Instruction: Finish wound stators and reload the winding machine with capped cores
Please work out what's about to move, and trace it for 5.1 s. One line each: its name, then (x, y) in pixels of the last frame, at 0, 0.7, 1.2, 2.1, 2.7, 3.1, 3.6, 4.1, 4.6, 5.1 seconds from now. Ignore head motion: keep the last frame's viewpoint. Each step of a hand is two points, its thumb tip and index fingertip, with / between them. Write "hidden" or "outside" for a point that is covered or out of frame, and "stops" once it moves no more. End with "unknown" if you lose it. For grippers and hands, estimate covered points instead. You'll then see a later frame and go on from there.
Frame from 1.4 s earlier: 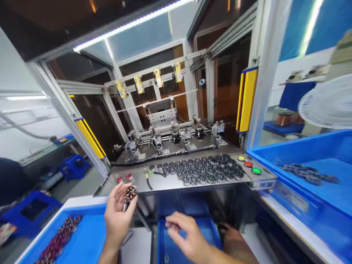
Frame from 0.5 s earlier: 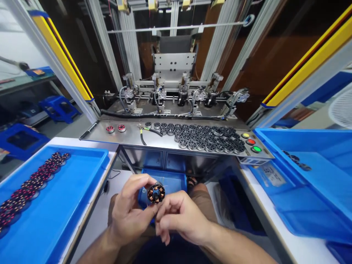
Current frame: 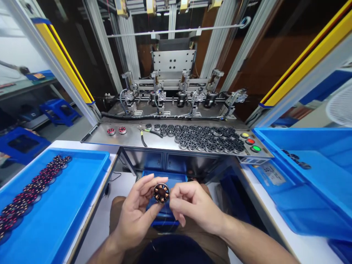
copper-wound stator: (161, 193) (166, 200) (162, 195) (160, 199) (158, 198) (159, 203) (157, 204) (161, 208) (165, 213) (167, 207)
left hand: (161, 201)/(152, 175) (165, 209)/(156, 183) (171, 212)/(163, 185) (163, 202)/(160, 189) (162, 203)/(158, 187) (163, 207)/(161, 191) (160, 210)/(161, 192) (166, 215)/(164, 194) (173, 224)/(170, 197) (177, 214)/(163, 198)
right hand: (169, 199)/(175, 207) (168, 202)/(178, 203) (175, 198)/(178, 207) (169, 196)/(171, 191) (169, 203)/(170, 203) (171, 198)/(173, 209) (172, 201)/(169, 206) (177, 217)/(176, 207) (177, 226)/(175, 226) (179, 203)/(175, 208)

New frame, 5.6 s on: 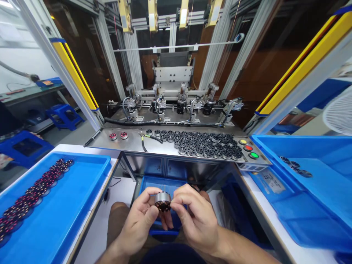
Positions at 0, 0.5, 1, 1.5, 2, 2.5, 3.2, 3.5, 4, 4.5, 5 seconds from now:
copper-wound stator: (163, 201) (164, 208) (165, 202) (164, 206) (163, 207) (166, 214) (168, 211) (164, 206) (166, 205) (163, 217) (167, 208)
left hand: (155, 206)/(165, 195) (151, 221)/(150, 196) (166, 219)/(162, 198) (166, 214)/(160, 196) (164, 214)/(161, 196) (156, 229)/(167, 198) (167, 218)/(172, 200) (169, 222)/(166, 199) (163, 205)/(177, 212) (158, 192)/(170, 222) (148, 202)/(153, 180)
right hand: (176, 201)/(172, 209) (175, 199)/(174, 211) (178, 198)/(176, 210) (170, 196)/(172, 210) (167, 195)/(171, 209) (178, 212)/(173, 217) (175, 218)/(171, 205) (176, 206)/(172, 210) (174, 201)/(171, 209) (172, 209)/(171, 217) (174, 196)/(174, 205)

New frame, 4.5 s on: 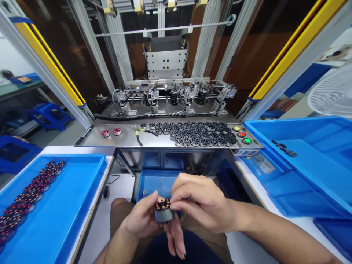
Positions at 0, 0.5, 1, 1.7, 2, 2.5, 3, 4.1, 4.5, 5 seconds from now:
copper-wound stator: (163, 210) (167, 201) (165, 188) (164, 187) (158, 182) (166, 190) (166, 190) (168, 198) (150, 209) (111, 200)
left hand: (157, 185)/(171, 214) (147, 197)/(150, 174) (168, 205)/(162, 179) (170, 201)/(163, 181) (159, 194)/(154, 177) (161, 209)/(152, 167) (170, 198)/(167, 177) (164, 203)/(172, 184) (150, 219)/(153, 202) (116, 205)/(104, 192)
right hand: (172, 202)/(171, 210) (173, 188)/(174, 197) (177, 180)/(175, 190) (174, 177)/(174, 188) (162, 191)/(171, 201) (174, 195)/(161, 188) (176, 209)/(173, 189) (176, 199)/(179, 207) (171, 190)/(175, 192) (133, 140)/(141, 133)

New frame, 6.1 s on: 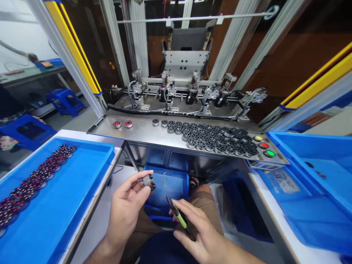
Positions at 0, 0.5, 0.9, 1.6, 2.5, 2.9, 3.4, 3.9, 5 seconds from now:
copper-wound stator: (149, 182) (153, 189) (154, 190) (153, 194) (156, 198) (152, 195) (157, 195) stops
green and black cutting pliers: (180, 216) (175, 213) (176, 215) (173, 216) (174, 212) (183, 202) (187, 226) (183, 224) (187, 212)
left hand: (150, 185)/(147, 170) (156, 194)/(151, 176) (155, 196)/(152, 177) (148, 193)/(151, 187) (154, 202)/(157, 195) (152, 202)/(148, 184) (151, 200)/(158, 190) (151, 204)/(153, 192) (151, 200)/(159, 194)
right hand: (180, 232)/(170, 200) (177, 223)/(165, 193) (179, 223)/(165, 197) (176, 225)/(163, 194) (179, 222)/(165, 192) (186, 214)/(174, 188) (195, 256)/(173, 209) (192, 254)/(173, 209) (189, 233)/(178, 198)

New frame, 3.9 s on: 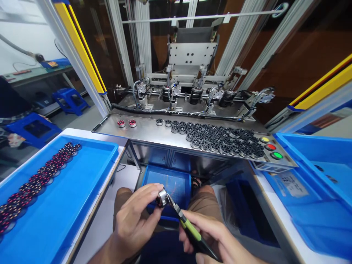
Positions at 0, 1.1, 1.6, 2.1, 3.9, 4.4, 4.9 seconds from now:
copper-wound stator: (162, 198) (162, 195) (142, 192) (148, 190) (88, 129) hidden hidden
red-wound stator: (122, 123) (122, 123) (122, 123) (122, 123) (122, 123) (118, 123) (144, 173)
green and black cutting pliers: (188, 225) (192, 213) (186, 204) (181, 197) (151, 128) stops
left hand: (156, 203)/(160, 192) (156, 200)/(164, 194) (133, 199)/(140, 171) (142, 203)/(141, 174) (99, 129)/(98, 126) (118, 113)/(119, 111) (148, 181)/(129, 159)
right hand: (198, 255)/(178, 209) (195, 234)/(183, 198) unknown

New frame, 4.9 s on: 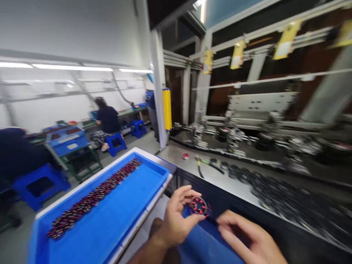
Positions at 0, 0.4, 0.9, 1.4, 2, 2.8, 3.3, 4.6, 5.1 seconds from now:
red-wound stator: (199, 206) (213, 240) (220, 240) (220, 235) (228, 250) (226, 248) (223, 250) (217, 246) (221, 250)
left hand: (203, 216)/(189, 186) (217, 253)/(204, 212) (218, 247)/(211, 214) (222, 244)/(211, 208) outside/(224, 214) (230, 259)/(229, 232) (234, 262)/(228, 232) (228, 257)/(225, 231) (230, 262)/(230, 233)
right hand: (216, 227)/(216, 228) outside outside outside (245, 254)/outside (248, 247)/outside (246, 254)/(248, 260) (237, 251)/(236, 249) (246, 246)/outside

